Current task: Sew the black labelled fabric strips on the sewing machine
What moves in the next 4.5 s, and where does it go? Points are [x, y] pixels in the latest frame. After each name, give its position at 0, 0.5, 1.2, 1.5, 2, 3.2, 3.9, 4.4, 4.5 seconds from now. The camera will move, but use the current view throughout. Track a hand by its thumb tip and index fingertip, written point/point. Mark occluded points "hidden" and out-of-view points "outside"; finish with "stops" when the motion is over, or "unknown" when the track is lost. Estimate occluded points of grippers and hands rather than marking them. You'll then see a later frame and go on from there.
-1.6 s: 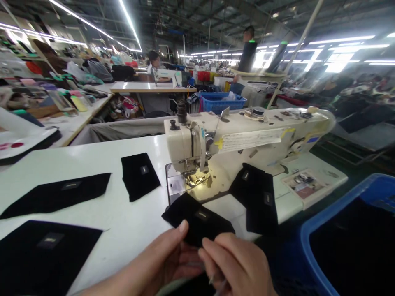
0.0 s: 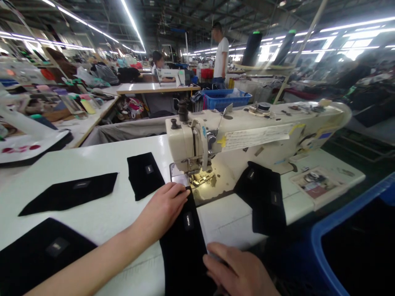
pink thread snips: [228, 273] [221, 281] [220, 278] [216, 277] [219, 280] [205, 234] [199, 213] [241, 216] [251, 216]
black labelled fabric strip: [183, 240] [184, 228] [184, 228] [185, 226] [185, 225] [181, 192] [179, 182] [177, 177] [176, 176]
left hand: [187, 197]/[192, 195] [188, 191]/[194, 188] [188, 191]/[193, 187] [187, 190]/[193, 187] [188, 195]/[193, 187] [188, 221]/[198, 218] [189, 218]/[196, 210] [186, 206]/[195, 198] [185, 205]/[195, 198]
right hand: [217, 270]/[206, 259] [219, 255]/[205, 246] [218, 253]/[205, 247] [217, 254]/[203, 247] [214, 254]/[204, 246] [204, 226]/[199, 224] [200, 208]/[196, 206] [232, 208]/[227, 208] [243, 208]/[241, 207]

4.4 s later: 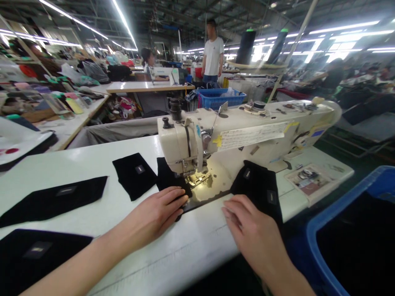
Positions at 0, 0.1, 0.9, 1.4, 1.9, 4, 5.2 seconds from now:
pink thread snips: [238, 217] [248, 217] [260, 212] [266, 218] [266, 221] hidden [219, 284]
black labelled fabric strip: [171, 179] [170, 178] [161, 164] [160, 163] [145, 175] [138, 177] [138, 177]
black labelled fabric strip: [267, 197] [267, 197] [263, 196] [263, 192] [259, 195] [182, 246] [180, 237]
left hand: [181, 209]/[191, 200] [180, 208]/[190, 201] [178, 193]/[186, 188] [178, 192]/[186, 186] [159, 206]/[165, 189] [185, 187]/[187, 187] [183, 197]/[189, 189]
right hand: [229, 209]/[224, 210] [240, 209]/[238, 208] [248, 212]/[257, 203] [258, 210]/[258, 215] [255, 215]/[261, 210] [200, 273]/[216, 290] [211, 261]/[200, 254]

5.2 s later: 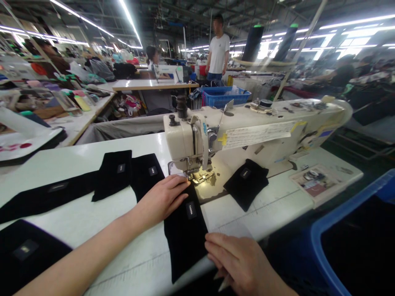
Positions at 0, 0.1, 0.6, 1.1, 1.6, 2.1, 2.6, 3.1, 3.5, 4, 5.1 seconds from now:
pink thread snips: [222, 280] [222, 279] [220, 276] [224, 285] [217, 285] [214, 272] [206, 249] [204, 236] [203, 226] [199, 212] hidden
black labelled fabric strip: [186, 232] [186, 232] [186, 229] [187, 228] [185, 226] [183, 219] [182, 211] [178, 191] [178, 183] [176, 176] [166, 159]
black labelled fabric strip: [246, 183] [246, 183] [246, 183] [246, 183] [246, 183] [246, 183] [246, 183] [246, 183] [246, 183] [246, 183] [255, 172]
left hand: [187, 193]/[193, 186] [186, 193]/[193, 186] [186, 192]/[192, 185] [185, 191]/[192, 184] [184, 190]/[191, 183] [183, 186]/[189, 180] [180, 191]/[188, 184] [186, 234]/[199, 221] [188, 226]/[197, 213] [187, 215]/[194, 202] [183, 191]/[191, 182]
right hand: [214, 257]/[203, 249] [215, 256]/[204, 249] [214, 254]/[204, 247] [215, 261]/[205, 249] [209, 262]/[199, 252] [206, 252]/[198, 245] [201, 236]/[197, 235] [201, 226]/[195, 224] [200, 219]/[195, 215] [199, 209]/[194, 203] [260, 185]/[258, 185]

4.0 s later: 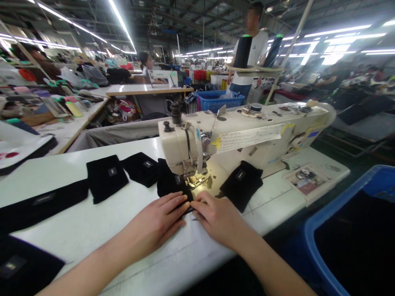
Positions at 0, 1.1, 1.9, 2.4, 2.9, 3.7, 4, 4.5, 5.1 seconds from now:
pink thread snips: [196, 216] hidden hidden hidden hidden [223, 254] [227, 246] [221, 279] outside
black labelled fabric strip: [172, 181] [161, 164] [161, 163] [159, 164] [153, 174] [154, 171] stops
black labelled fabric strip: [242, 184] [249, 173] [250, 173] [243, 173] [222, 199] [196, 284] [177, 245] [182, 249] [182, 241]
left hand: [184, 219]/[191, 206] [180, 195]/[187, 186] [181, 195]/[187, 185] [180, 195]/[185, 185] [177, 205]/[174, 194] [179, 261]/[182, 271] [167, 196]/[166, 200] [185, 191]/[187, 196] [186, 198]/[191, 193]
right hand: [196, 213]/[191, 207] [255, 186]/[253, 186] [266, 181]/[265, 181] [261, 194]/[252, 184] [236, 232]/[222, 221] [207, 258]/[195, 251] [206, 252]/[215, 261] [199, 270]/outside [218, 274]/[204, 261]

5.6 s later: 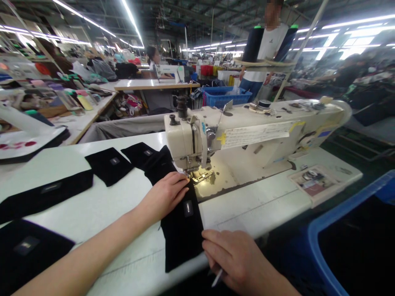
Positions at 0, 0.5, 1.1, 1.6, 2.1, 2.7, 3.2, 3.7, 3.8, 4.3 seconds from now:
pink thread snips: [217, 277] [215, 274] [213, 269] [211, 262] [205, 239] [199, 216] [194, 204] [200, 208] [200, 209] [203, 210]
black labelled fabric strip: [183, 227] [183, 224] [183, 218] [180, 203] [179, 193] [177, 180] [173, 172] [168, 162] [168, 161] [165, 158]
left hand: [188, 187]/[193, 183] [187, 187]/[193, 182] [185, 186]/[189, 179] [183, 259]/[202, 245] [188, 240]/[201, 228] [187, 219]/[197, 209] [185, 205]/[194, 196] [184, 192]/[191, 187] [184, 190]/[191, 185] [183, 186]/[190, 182]
right hand: [214, 253]/[202, 249] [214, 252]/[203, 249] [212, 251]/[202, 244] [208, 248]/[200, 241] [204, 231]/[198, 227] [200, 212]/[198, 209] [197, 199]/[196, 198] [202, 205]/[198, 200] [202, 205]/[198, 199] [206, 208]/[200, 200]

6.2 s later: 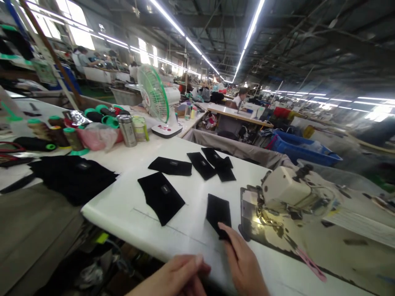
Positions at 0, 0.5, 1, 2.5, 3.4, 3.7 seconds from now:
black labelled fabric strip: [201, 165] [201, 165] [201, 165] [155, 197] hidden hidden
black labelled fabric strip: [213, 157] [213, 157] [213, 157] [213, 157] [154, 191] [157, 192]
black labelled fabric strip: [218, 215] [157, 195] [160, 197] hidden hidden hidden
left hand: [203, 252]/[211, 273] [156, 177]/[158, 178] [151, 178]/[154, 175] [155, 166]/[151, 160] [155, 172]/[153, 163] [170, 168]/[170, 160]
right hand: [230, 242]/[218, 228] [169, 223]/[156, 216] [170, 169]/[172, 165] [192, 170]/[193, 169] [157, 212]/[160, 211] [221, 179]/[218, 178]

